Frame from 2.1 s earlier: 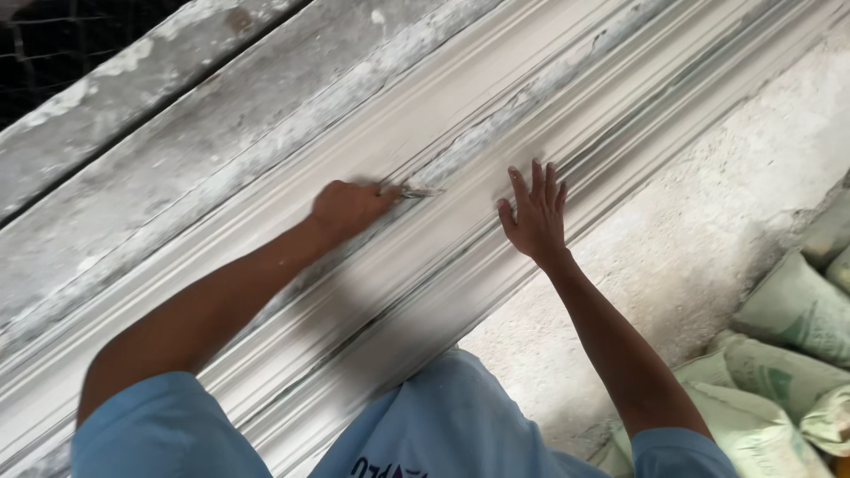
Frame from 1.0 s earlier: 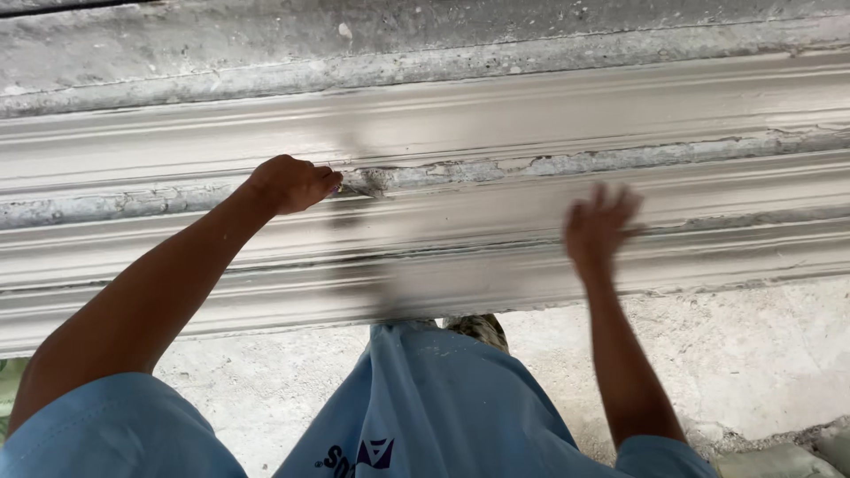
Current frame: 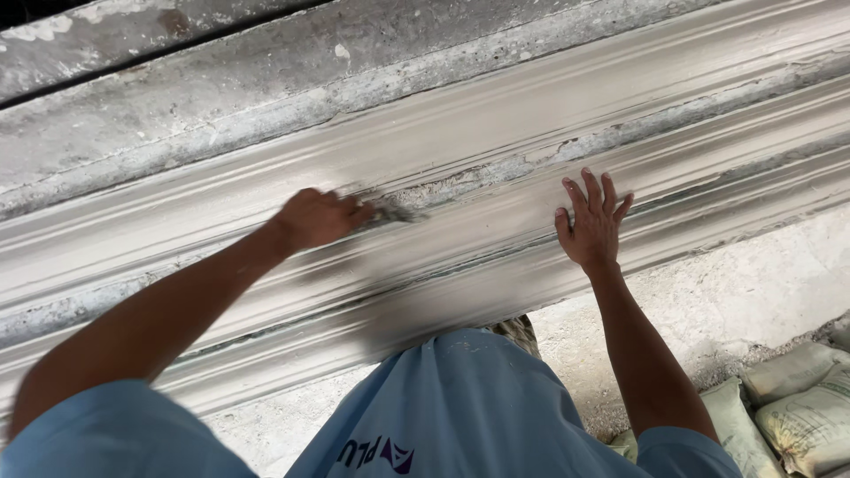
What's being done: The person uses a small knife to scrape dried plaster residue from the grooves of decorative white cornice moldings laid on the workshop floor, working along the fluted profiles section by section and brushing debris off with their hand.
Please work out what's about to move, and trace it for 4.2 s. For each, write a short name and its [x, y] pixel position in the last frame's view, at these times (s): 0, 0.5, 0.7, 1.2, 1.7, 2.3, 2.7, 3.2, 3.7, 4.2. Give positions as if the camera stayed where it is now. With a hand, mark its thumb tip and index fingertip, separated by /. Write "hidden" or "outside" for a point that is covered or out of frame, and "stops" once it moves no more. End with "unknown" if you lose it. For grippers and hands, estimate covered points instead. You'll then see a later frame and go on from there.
small putty knife: [382, 211] [416, 192] [443, 184] [430, 185] [527, 157] [599, 136] [675, 110] [692, 103] [772, 82] [791, 75]
left hand: [349, 223]/[372, 205] [398, 204]/[401, 193] [425, 197]/[428, 186] [403, 192]/[424, 177] [493, 165]/[508, 149] [568, 145]/[584, 131] [659, 113]/[666, 105] [672, 110]/[677, 96] [754, 89]/[761, 75] [768, 73]/[775, 64]
right hand: [560, 209]/[565, 183] [559, 209]/[563, 182] [556, 209]/[560, 181] [600, 218]/[609, 189] [707, 163]/[712, 135] [706, 162]/[713, 136] [707, 165]/[715, 137] [694, 167]/[703, 139] outside outside

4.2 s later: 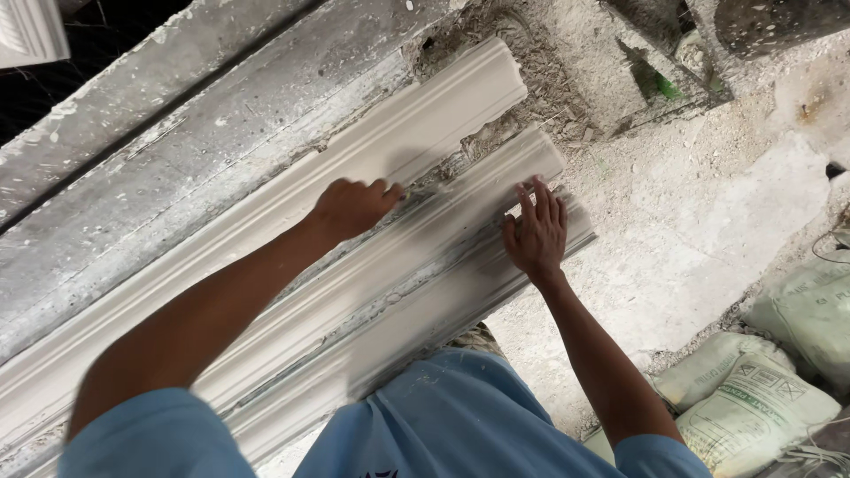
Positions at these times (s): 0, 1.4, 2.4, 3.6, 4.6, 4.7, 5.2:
small putty knife: [410, 195] [516, 132] [542, 317] [489, 348] [634, 203] [615, 194] [596, 189]
left hand: [380, 205]/[391, 189] [490, 138]/[495, 127] [513, 337]/[524, 326] [502, 300]/[516, 281] [529, 149]/[527, 123] [520, 145]/[517, 122] [500, 169]/[500, 152]
right hand: [509, 214]/[521, 184] [520, 219]/[534, 183] [522, 341]/[537, 318] [485, 357]/[495, 348] [644, 219]/[645, 204] [620, 210]/[619, 194] [611, 203]/[609, 189]

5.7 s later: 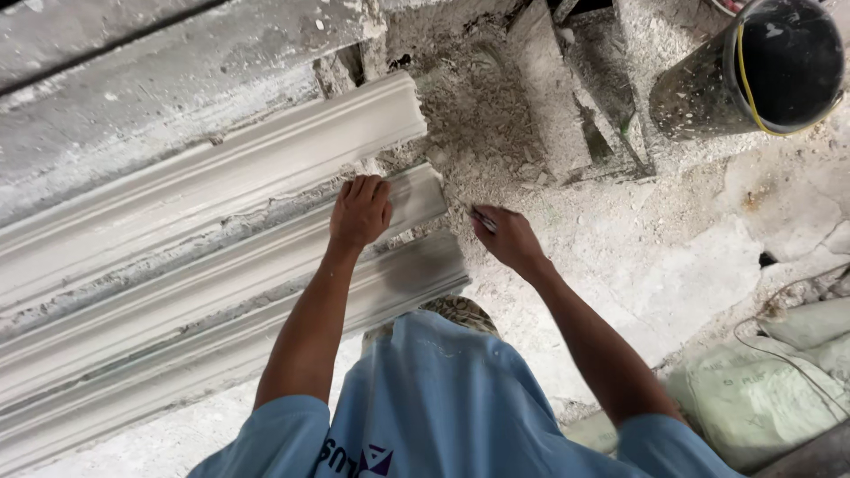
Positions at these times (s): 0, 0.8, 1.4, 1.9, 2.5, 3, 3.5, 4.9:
small putty knife: [475, 216] [448, 180] [448, 168] [529, 275] [489, 276] [496, 256] [472, 245] [306, 318]
left hand: [387, 196]/[388, 184] [387, 194]/[388, 183] [394, 194]/[390, 181] [395, 188]/[393, 173] [398, 250]/[397, 236] [390, 248]/[389, 234] [391, 248]/[389, 235] [278, 382]/[294, 356]
right hand: [483, 217]/[484, 203] [461, 199]/[466, 192] [464, 174]/[479, 187] [541, 292]/[545, 279] [507, 291]/[505, 277] [498, 270]/[498, 257] [486, 254]/[484, 241] [323, 346]/[319, 317]

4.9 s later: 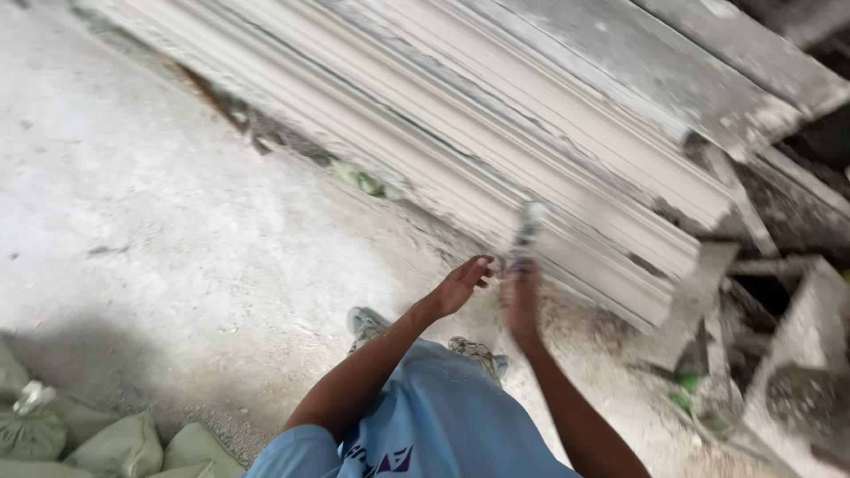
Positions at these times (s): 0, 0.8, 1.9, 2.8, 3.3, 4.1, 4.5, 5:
small putty knife: [523, 246] [175, 162] outside outside outside outside outside outside
left hand: [489, 257]/[497, 256] [190, 163]/[205, 162] outside outside outside outside outside outside
right hand: [517, 272]/[522, 254] [237, 159]/[231, 152] outside outside outside outside outside outside

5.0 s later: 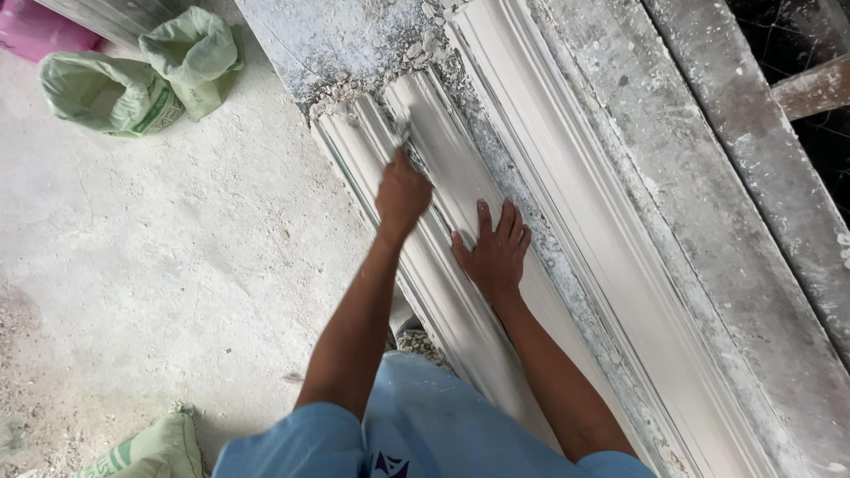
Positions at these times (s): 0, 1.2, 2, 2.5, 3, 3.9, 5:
small putty knife: [401, 138] [402, 169] [439, 250] [459, 283] [456, 274] [474, 283] [505, 353]
long white fluted cornice molding: [558, 325] [558, 325] [558, 325] [558, 325] [612, 438] [627, 451] outside
left hand: [406, 153]/[395, 129] [396, 176]/[388, 200] [447, 271]/[430, 232] [455, 314]/[450, 294] [449, 271]/[449, 284] [463, 292]/[461, 291] [488, 365]/[487, 359]
right hand: [456, 236]/[484, 204] [465, 239]/[496, 205] [492, 287]/[522, 254] [500, 311]/[525, 274] [528, 349]/[559, 321] [543, 355]/[575, 328] [611, 436]/[629, 415]

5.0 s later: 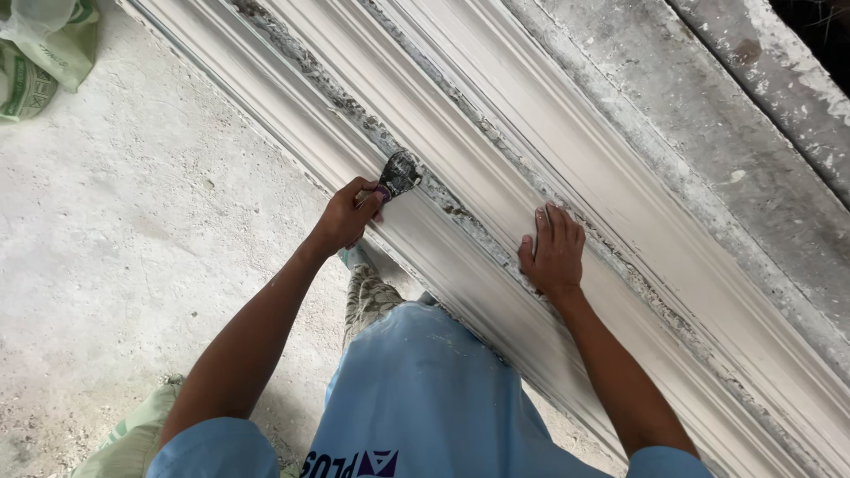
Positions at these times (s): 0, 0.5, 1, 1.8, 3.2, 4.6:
small putty knife: [393, 179] [384, 162] [439, 180] [394, 141] outside [482, 232]
long white fluted cornice molding: [591, 285] [595, 282] [540, 228] stops
left hand: [377, 193]/[381, 193] [386, 178]/[374, 162] [450, 215]/[428, 191] [403, 159]/[375, 130] [290, 30]/[273, 17] [456, 242]/[468, 240]
right hand: [529, 237]/[541, 211] [531, 227]/[538, 203] [459, 167]/[465, 133] [460, 170]/[466, 137] [392, 84]/[396, 51] [485, 290]/[521, 293]

